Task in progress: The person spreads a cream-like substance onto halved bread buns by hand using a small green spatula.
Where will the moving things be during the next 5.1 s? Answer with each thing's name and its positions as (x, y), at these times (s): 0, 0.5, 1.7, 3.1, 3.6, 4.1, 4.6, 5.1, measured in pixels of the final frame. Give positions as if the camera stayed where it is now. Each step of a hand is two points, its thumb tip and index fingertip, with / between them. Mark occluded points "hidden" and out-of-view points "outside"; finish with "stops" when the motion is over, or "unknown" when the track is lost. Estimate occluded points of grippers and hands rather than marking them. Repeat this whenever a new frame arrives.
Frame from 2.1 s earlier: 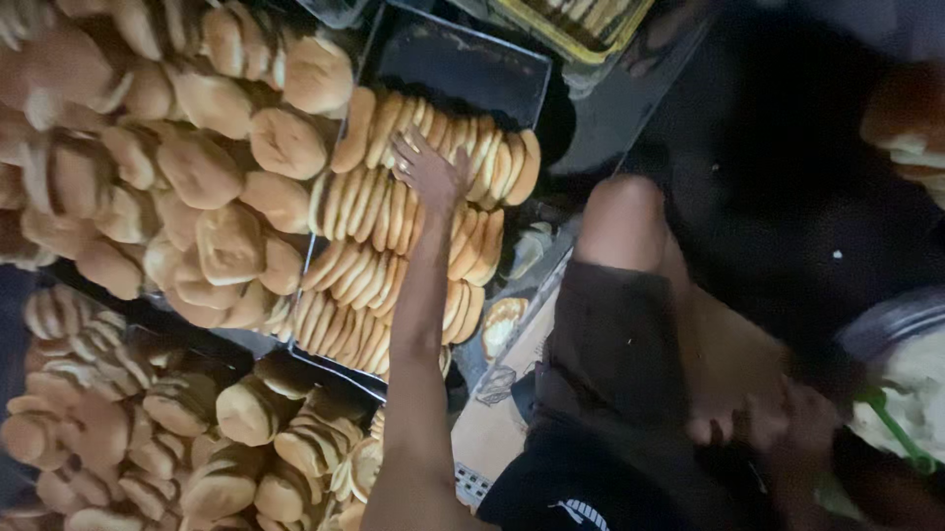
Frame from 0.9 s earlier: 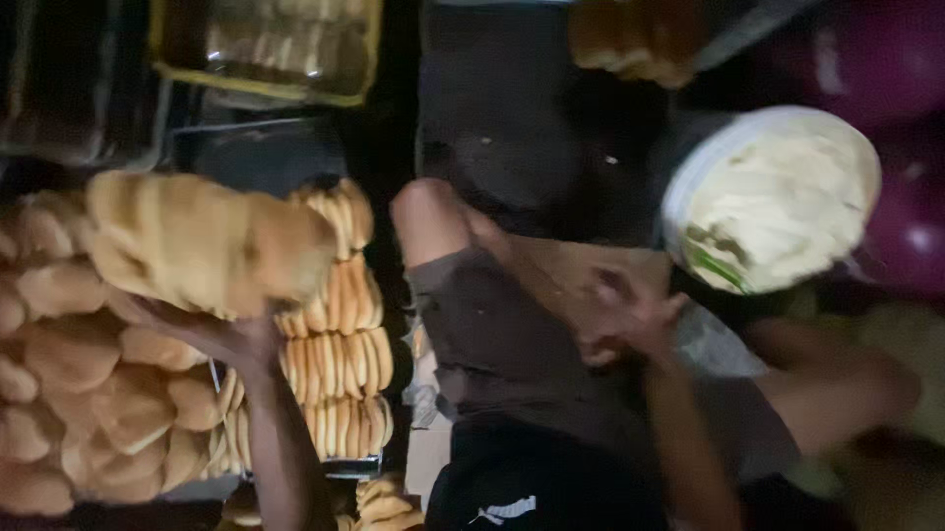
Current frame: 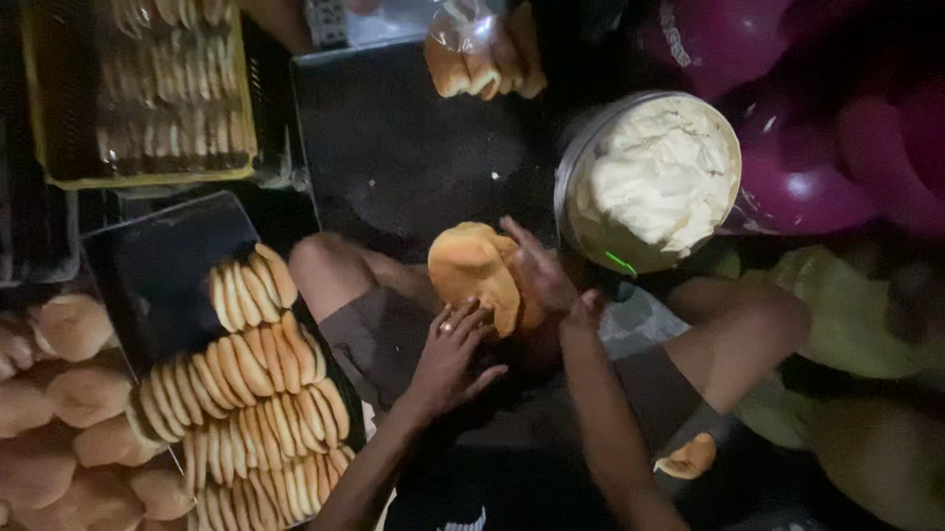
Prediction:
left hand: (502, 368)/(491, 325) (387, 258)/(333, 228) (363, 235)/(305, 215) (367, 231)/(310, 206) (365, 233)/(311, 211) (367, 238)/(311, 216) (351, 242)/(278, 229) (357, 239)/(289, 221)
right hand: (513, 253)/(501, 225) (513, 194)/(535, 155) (496, 167)/(493, 158) (505, 147)/(506, 127) (503, 168)/(519, 139) (493, 162)/(492, 139) (381, 202)/(375, 175) (360, 227)/(338, 230)

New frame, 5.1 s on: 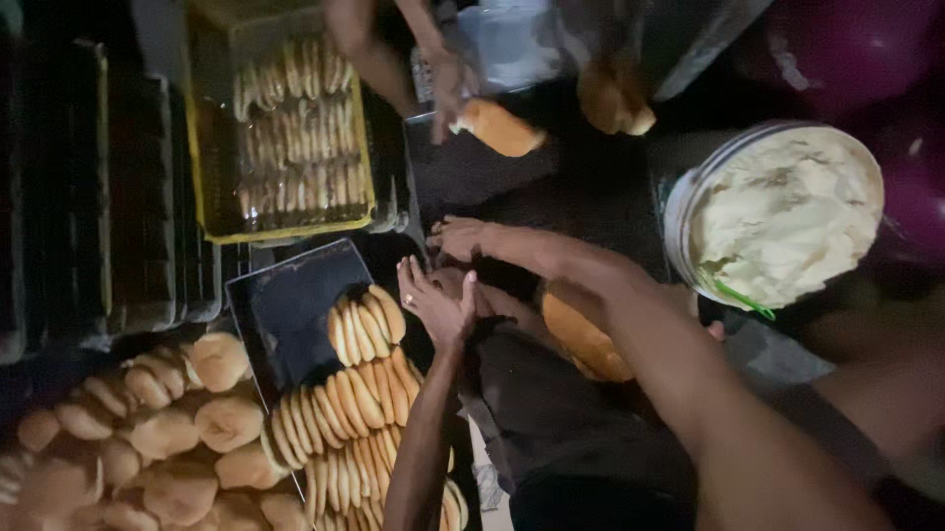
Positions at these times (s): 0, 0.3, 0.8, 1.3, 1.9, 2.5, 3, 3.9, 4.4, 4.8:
stack of sliced buns: (585, 333) (585, 333) (585, 333) (585, 333) (582, 309) (581, 287) (574, 289) (578, 274) (570, 276) (556, 293)
stack of sliced buns: (365, 324) (365, 324) (365, 324) (365, 324) (342, 335) (363, 306) (308, 330) (746, 317) (667, 284) (636, 290)
left hand: (471, 273)/(411, 260) (471, 274)/(414, 261) (470, 270)/(418, 259) (472, 265)/(427, 253) (385, 293)/(347, 304) (407, 305)/(371, 279) (503, 322)/(512, 290) (635, 313)/(638, 264) (614, 341)/(616, 286) (460, 336)/(430, 318)
right hand: (461, 264)/(441, 268) (471, 270)/(461, 267) (509, 246)/(497, 229) (556, 216)/(575, 180) (613, 293)/(619, 255) (591, 285)/(595, 258) (626, 291)/(622, 249) (814, 352)/(764, 328) (663, 320)/(712, 264) (656, 330)/(688, 282)

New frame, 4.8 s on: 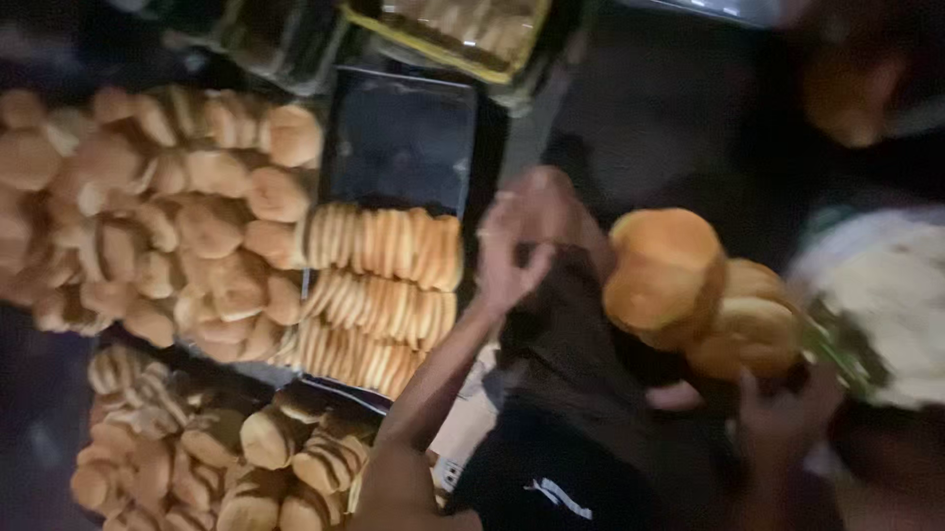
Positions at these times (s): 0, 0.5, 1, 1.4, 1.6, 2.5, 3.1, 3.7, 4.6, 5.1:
stack of sliced buns: (746, 322) (740, 309) (764, 305) stops
stack of sliced buns: (347, 239) (354, 241) (357, 245) (343, 223) (335, 191) (788, 383) (742, 405) (753, 393) (760, 392) (736, 386)
cream-smeared bun: (476, 328) (476, 328) (476, 328) hidden hidden hidden hidden (512, 323) (523, 312) (575, 311)
left hand: (542, 255)/(524, 220) (402, 249)/(348, 232) (372, 235)/(325, 218) (360, 231)/(323, 204) (443, 240)/(428, 195) (726, 451)/(732, 420) (623, 349)/(618, 318) (529, 320)/(520, 313) (517, 294)/(513, 291) (565, 281)/(558, 240)
right hand: (737, 369)/(807, 348) (694, 340)/(732, 315) (706, 362)/(728, 336) (675, 359)/(715, 329) (673, 361)/(690, 319) (835, 390)/(819, 347) (791, 401)/(810, 357) (772, 386)/(797, 354) (760, 388)/(779, 359) (800, 389)/(791, 354)

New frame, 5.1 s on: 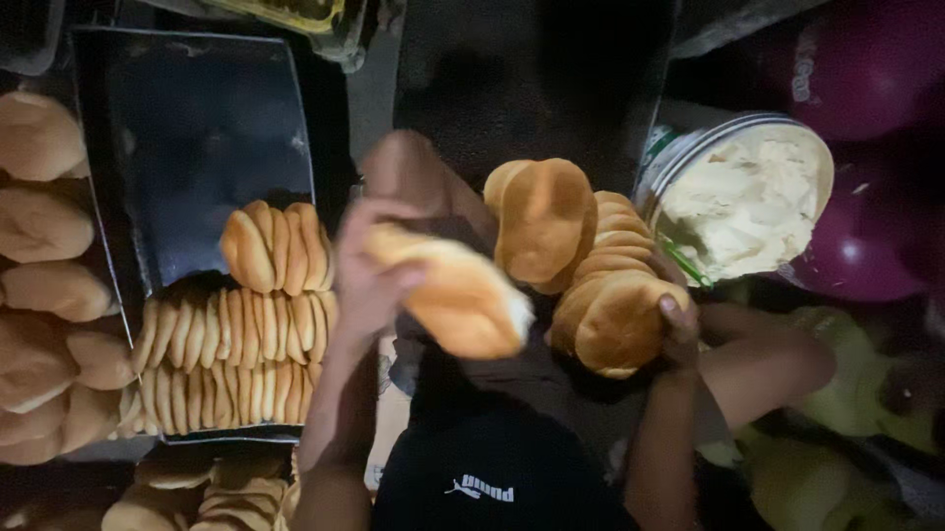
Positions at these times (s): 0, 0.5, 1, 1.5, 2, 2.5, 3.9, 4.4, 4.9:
green spatula: (684, 263) (684, 263) (684, 263) (684, 263) (684, 263) (684, 263) hidden (703, 172) (682, 185)
stack of sliced buns: (616, 314) (614, 321) (628, 312) (655, 306) (691, 317) (696, 320) (793, 353) stops
stack of sliced buns: (276, 246) (276, 246) (261, 252) (236, 141) (572, 256) (616, 261) (712, 282) stops
cream-smeared bun: (450, 292) (524, 245) (524, 245) (524, 245) hidden hidden hidden hidden hidden
halved bread bun: hidden hidden hidden hidden hidden hidden (680, 234) (693, 169) (661, 173)
left hand: (429, 266)/(409, 217) (378, 217)/(326, 195) (302, 254)/(231, 254) (294, 227)/(236, 185) (501, 266)/(516, 244) (589, 270)/(595, 201) (593, 247)/(633, 185) (668, 95)/(680, 135) (652, 96)/(654, 128)
right hand: (665, 300)/(650, 267) (667, 295)/(651, 282) (673, 295)/(658, 269) (658, 290)/(654, 253) (652, 291)/(655, 250) (633, 290)/(648, 247) (661, 235)/(662, 232) (698, 196)/(703, 191) (699, 217)/(712, 184)

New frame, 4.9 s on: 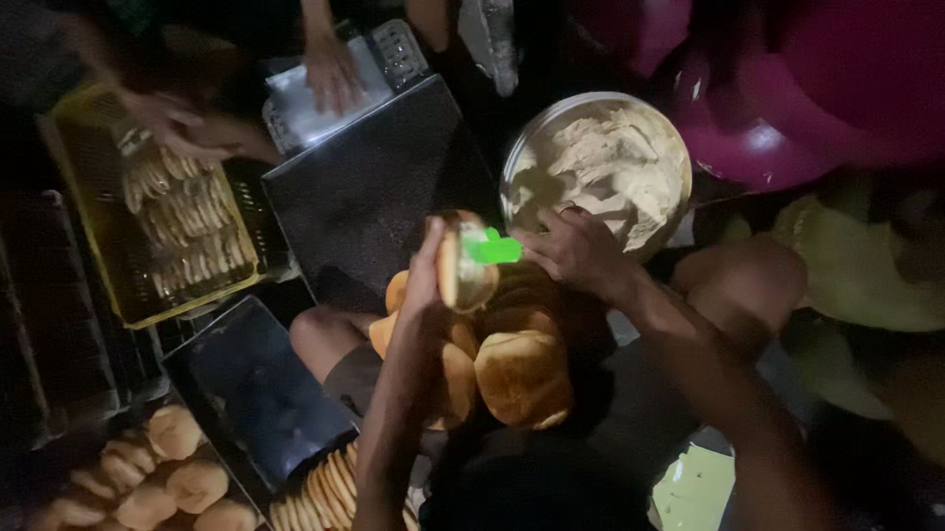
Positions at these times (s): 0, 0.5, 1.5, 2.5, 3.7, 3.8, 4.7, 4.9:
green spatula: (496, 249) (522, 255) (614, 215) (507, 236) (555, 204) (554, 206) (542, 208) (560, 223)
stack of sliced buns: (443, 372) (443, 372) (443, 372) (443, 372) (443, 372) (443, 372) (441, 318) (460, 344)
halved bread bun: (464, 261) (440, 227) (427, 144) (219, 95) (219, 95) (219, 95) hidden hidden
halved bread bun: hidden hidden hidden (444, 290) (388, 203) (399, 205) (450, 134) (450, 134)
left hand: (431, 219)/(467, 221) (442, 217)/(449, 207) (433, 177)/(407, 159) (426, 266)/(457, 262) (417, 205)/(407, 185) (419, 202)/(409, 183) (469, 360)/(476, 311) (446, 344)/(456, 304)
right hand: (528, 257)/(513, 233) (559, 247)/(542, 227) (605, 222)/(610, 207) (535, 246)/(530, 227) (594, 218)/(584, 192) (591, 221)/(584, 194) (561, 225)/(567, 224) (576, 228)/(578, 223)

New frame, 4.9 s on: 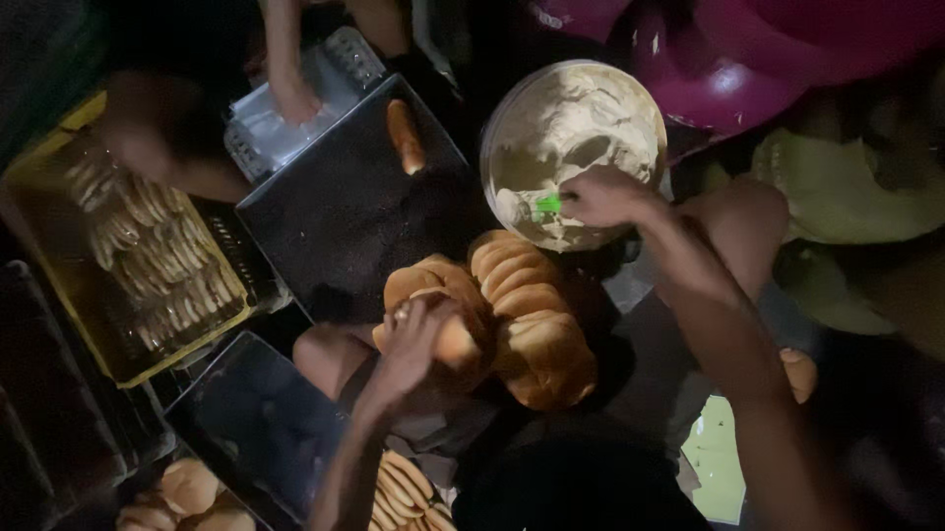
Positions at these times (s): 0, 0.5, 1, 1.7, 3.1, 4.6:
green spatula: (546, 204) (486, 253) (502, 253) (582, 186) (488, 256) (597, 155)
halved bread bun: (440, 327) (442, 265) (397, 240) (386, 172) (393, 137) (393, 137)
halved bread bun: hidden hidden hidden hidden (445, 266) (370, 157)
left hand: (444, 339)/(450, 298) (422, 232)/(461, 230) (390, 237)/(401, 220) (395, 174)/(377, 166) (421, 238)/(443, 233) (405, 219)/(395, 198)
right hand: (563, 207)/(565, 201) (520, 257)/(501, 235) (543, 242)/(534, 224) (582, 196)/(582, 174) (522, 253)/(504, 234) (620, 166)/(619, 146)

